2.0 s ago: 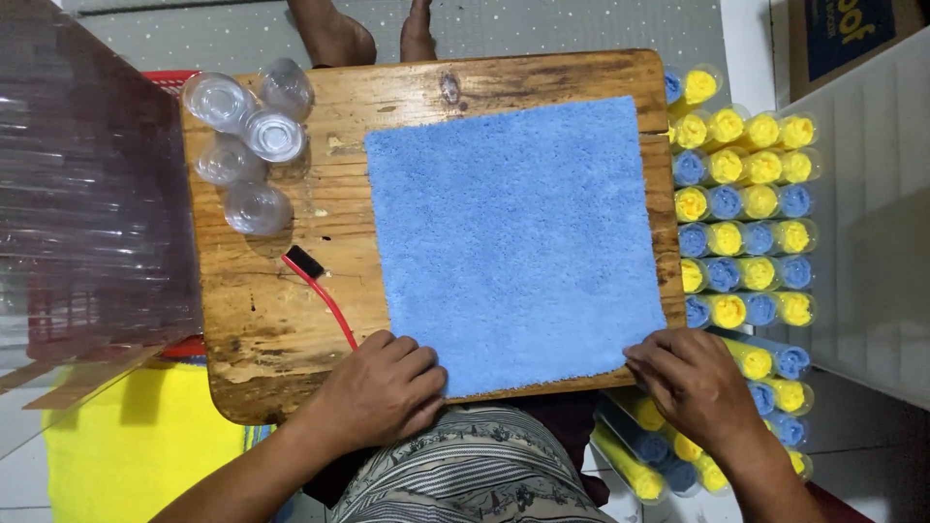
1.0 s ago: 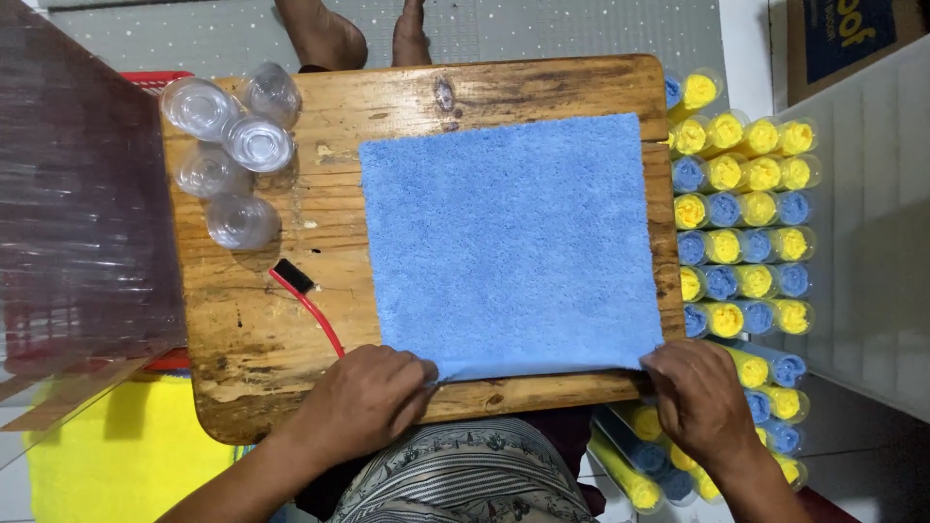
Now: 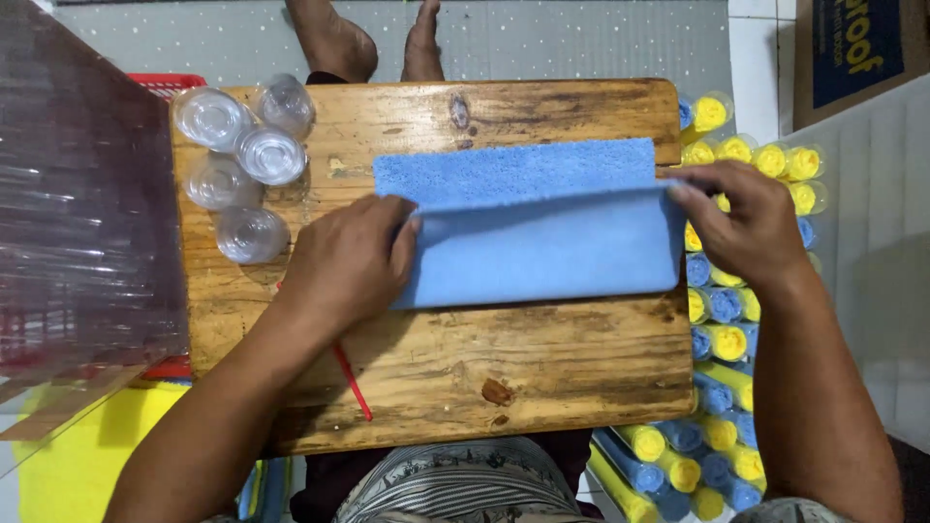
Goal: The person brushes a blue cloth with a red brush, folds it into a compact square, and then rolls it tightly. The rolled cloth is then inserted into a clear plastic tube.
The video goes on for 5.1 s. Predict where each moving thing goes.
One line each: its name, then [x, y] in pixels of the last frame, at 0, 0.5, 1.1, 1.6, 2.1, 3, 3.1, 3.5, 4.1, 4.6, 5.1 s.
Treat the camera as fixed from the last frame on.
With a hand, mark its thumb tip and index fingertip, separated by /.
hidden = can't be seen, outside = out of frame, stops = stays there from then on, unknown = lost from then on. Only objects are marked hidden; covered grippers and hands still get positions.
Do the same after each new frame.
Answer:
blue microfiber cloth: [530, 232] [531, 225] [571, 214] [439, 268] [490, 252] [498, 248] [500, 249] [508, 229] [500, 229] [488, 242] [458, 230]
left hand: [410, 223]/[403, 218] [412, 183]/[399, 161] [405, 171]/[410, 150] [444, 91]/[461, 53] [538, 122]/[541, 104] [543, 107]/[544, 92] [540, 109]/[546, 75] [581, 281]/[598, 269] [558, 318]/[587, 304] [504, 345]/[548, 304] [440, 290]/[432, 267]
right hand: [675, 195]/[671, 177] [656, 166]/[658, 150] [774, 250]/[786, 223] [561, 436]/[543, 416] [532, 388]/[545, 348] [580, 364]/[572, 346] [579, 366]/[572, 348] [548, 386]/[549, 363] [554, 365]/[548, 347] [551, 359]/[545, 342] [531, 214]/[508, 188]

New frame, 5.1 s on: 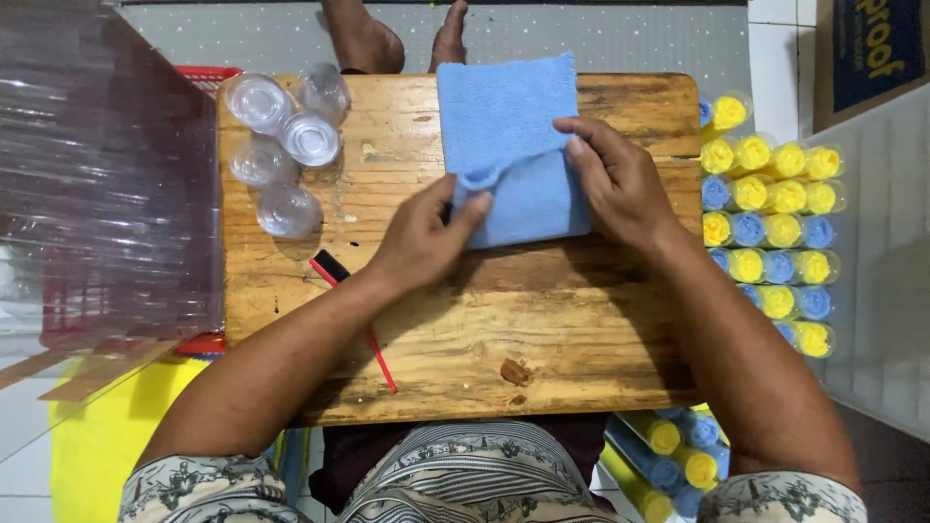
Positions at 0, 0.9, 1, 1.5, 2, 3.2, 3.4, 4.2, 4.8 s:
blue microfiber cloth: [513, 163] [518, 147] [516, 149] [517, 146] [517, 147] [529, 189] [528, 190] [525, 186] [528, 213]
left hand: [494, 216]/[484, 202] [518, 205]/[526, 165] [515, 210]/[520, 167] [517, 219]/[514, 159] [529, 223]/[524, 184] [488, 232]/[491, 208] [491, 253]/[497, 209] [489, 225]/[482, 207] [491, 256]/[488, 239]
right hand: [580, 146]/[559, 126] [573, 156]/[575, 126] [557, 164]/[555, 136] [532, 223]/[538, 165] [529, 104]/[533, 42] [571, 203]/[552, 198] [569, 212]/[549, 202] [538, 233]/[536, 204] [531, 260]/[536, 234]

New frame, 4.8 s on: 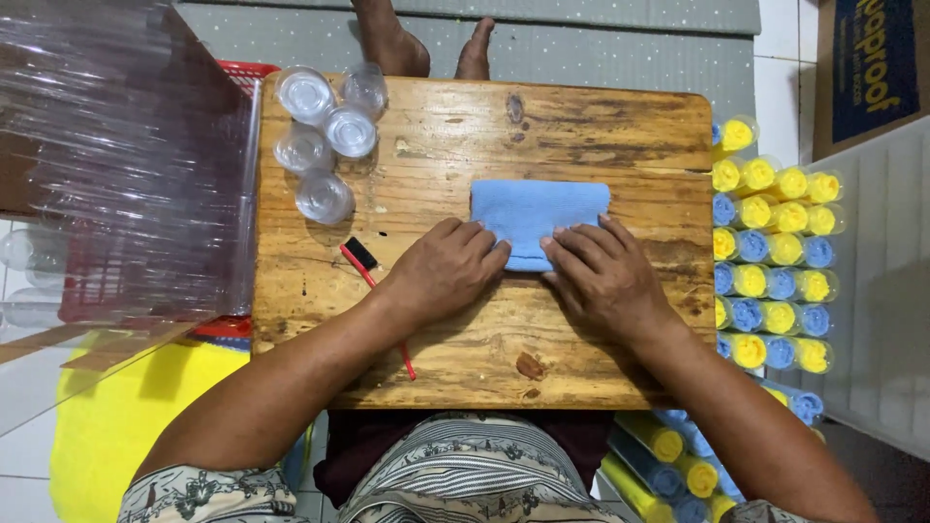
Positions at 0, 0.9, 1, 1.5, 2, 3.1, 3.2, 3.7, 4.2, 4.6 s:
blue microfiber cloth: [539, 224] [534, 200] [549, 196] stops
clear plastic tube: hidden hidden hidden hidden hidden outside outside outside [98, 221] [437, 228]
left hand: [499, 264]/[496, 247] [470, 297]/[462, 268] [435, 302]/[426, 278] [166, 253]/[119, 225] [45, 194]/[25, 177] [41, 180]/[32, 158] [46, 186]/[38, 163] [41, 204]/[32, 205] [128, 189]/[50, 162] [465, 208]/[433, 134]
right hand: [539, 270]/[545, 245] [547, 229]/[540, 204] [534, 224]/[529, 200] [289, 232]/[266, 212] [95, 139]/[49, 87] [88, 144]/[75, 106] [95, 169]/[73, 127] [89, 189]/[13, 148] [268, 256]/[207, 225] [456, 306]/[464, 249]

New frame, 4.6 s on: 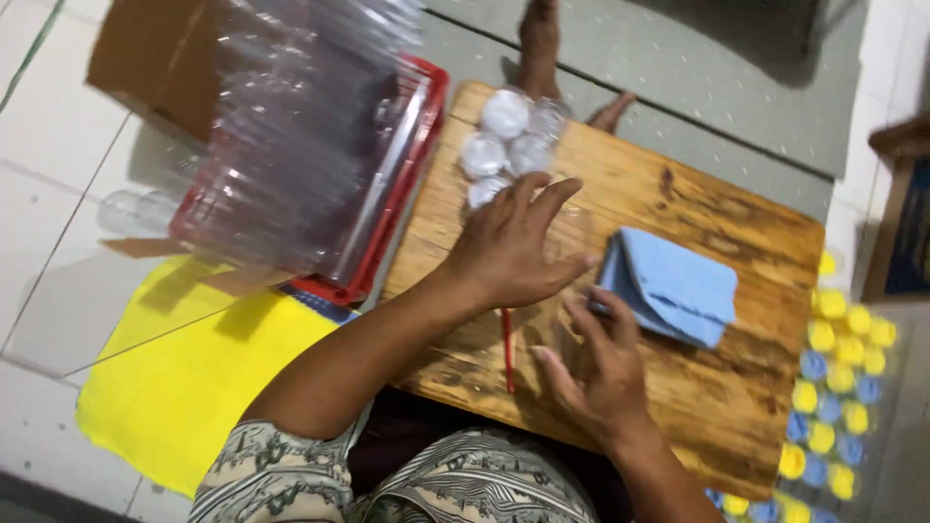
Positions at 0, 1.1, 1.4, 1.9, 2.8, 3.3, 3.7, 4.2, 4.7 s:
blue microfiber cloth: [670, 286] [663, 277] [663, 272] [663, 268] [650, 267] [653, 266] [643, 258] [640, 251] [639, 276]
clear plastic tube: [570, 276] [546, 295] stops
left hand: [584, 261]/[569, 183] [592, 291]/[600, 278] [600, 291]/[602, 280] [610, 272]/[618, 259] [606, 261]/[610, 261] [600, 265]/[604, 263] [609, 269]/[613, 241] [625, 242]/[614, 233] [623, 282]/[623, 251]
right hand: [539, 350]/[567, 298] [669, 322]/[681, 293] [677, 315]/[685, 297] [690, 290]/[687, 280] [685, 274]/[687, 264] [633, 293]/[647, 266] [646, 277]/[652, 255] [649, 254]/[652, 233] [654, 299]/[656, 271]

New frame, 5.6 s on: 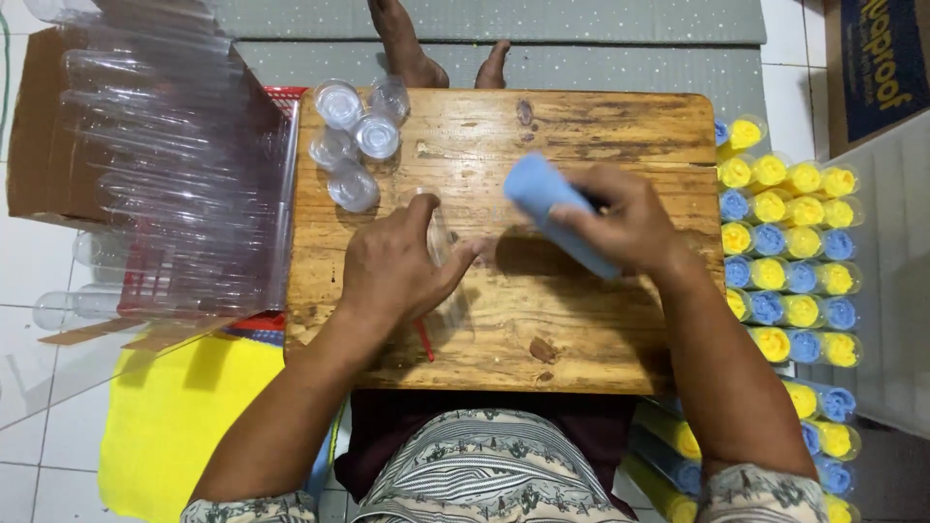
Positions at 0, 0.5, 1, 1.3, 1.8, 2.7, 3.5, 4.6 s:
blue microfiber cloth: [561, 216] [562, 171] [575, 153] [568, 151] [550, 154] [553, 155] [566, 158] [572, 159]
clear plastic tube: [442, 264] [468, 225] [456, 9] [457, 12] [454, 19] [461, 14] outside outside
left hand: [480, 242]/[437, 202] [488, 227]/[448, 146] [459, 21]/outside [455, 20]/outside [447, 30]/outside [481, 49]/[480, 6] [560, 112]/[518, 9] [568, 135]/[514, 12]
right hand: [555, 217]/[557, 185] [569, 137]/[557, 133] [579, 144]/[589, 112] [566, 158]/[586, 117] [549, 166]/[568, 130] [549, 173]/[569, 124] [562, 170]/[588, 127] [574, 158]/[594, 114]

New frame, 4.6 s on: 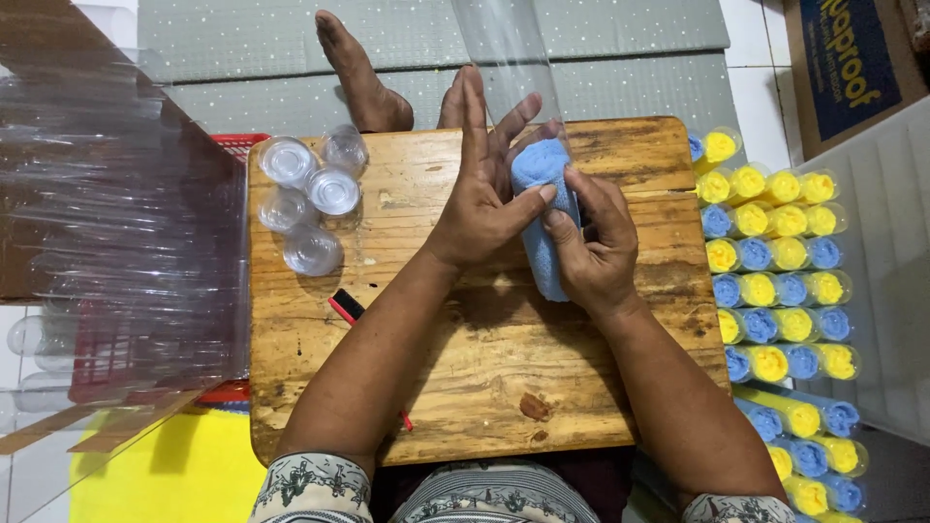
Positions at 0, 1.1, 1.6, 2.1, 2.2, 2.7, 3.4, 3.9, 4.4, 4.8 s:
blue microfiber cloth: [548, 218] [531, 230] [526, 237] [529, 234] [526, 231] [512, 234] [500, 253] [508, 248] [520, 253] [521, 249]
clear plastic tube: [511, 61] [461, 67] [468, 76] [477, 74] [465, 76] [441, 84] [440, 109] [461, 111] [478, 130] [485, 131]
left hand: [542, 191]/[473, 79] [530, 159]/[485, 75] [489, 142]/[489, 80] [496, 150]/[471, 77] [482, 147]/[469, 80] [467, 129]/[470, 77] [447, 128]/[455, 83] [484, 134]/[462, 83] [499, 142]/[461, 78] [505, 144]/[464, 75]
right hand: [550, 215]/[566, 173] [524, 231]/[550, 186] [525, 238]/[526, 202] [529, 238]/[522, 199] [526, 241]/[514, 211] [512, 243]/[512, 219] [514, 255]/[496, 247] [502, 276]/[514, 179] [505, 279]/[496, 231] [495, 290]/[500, 192]

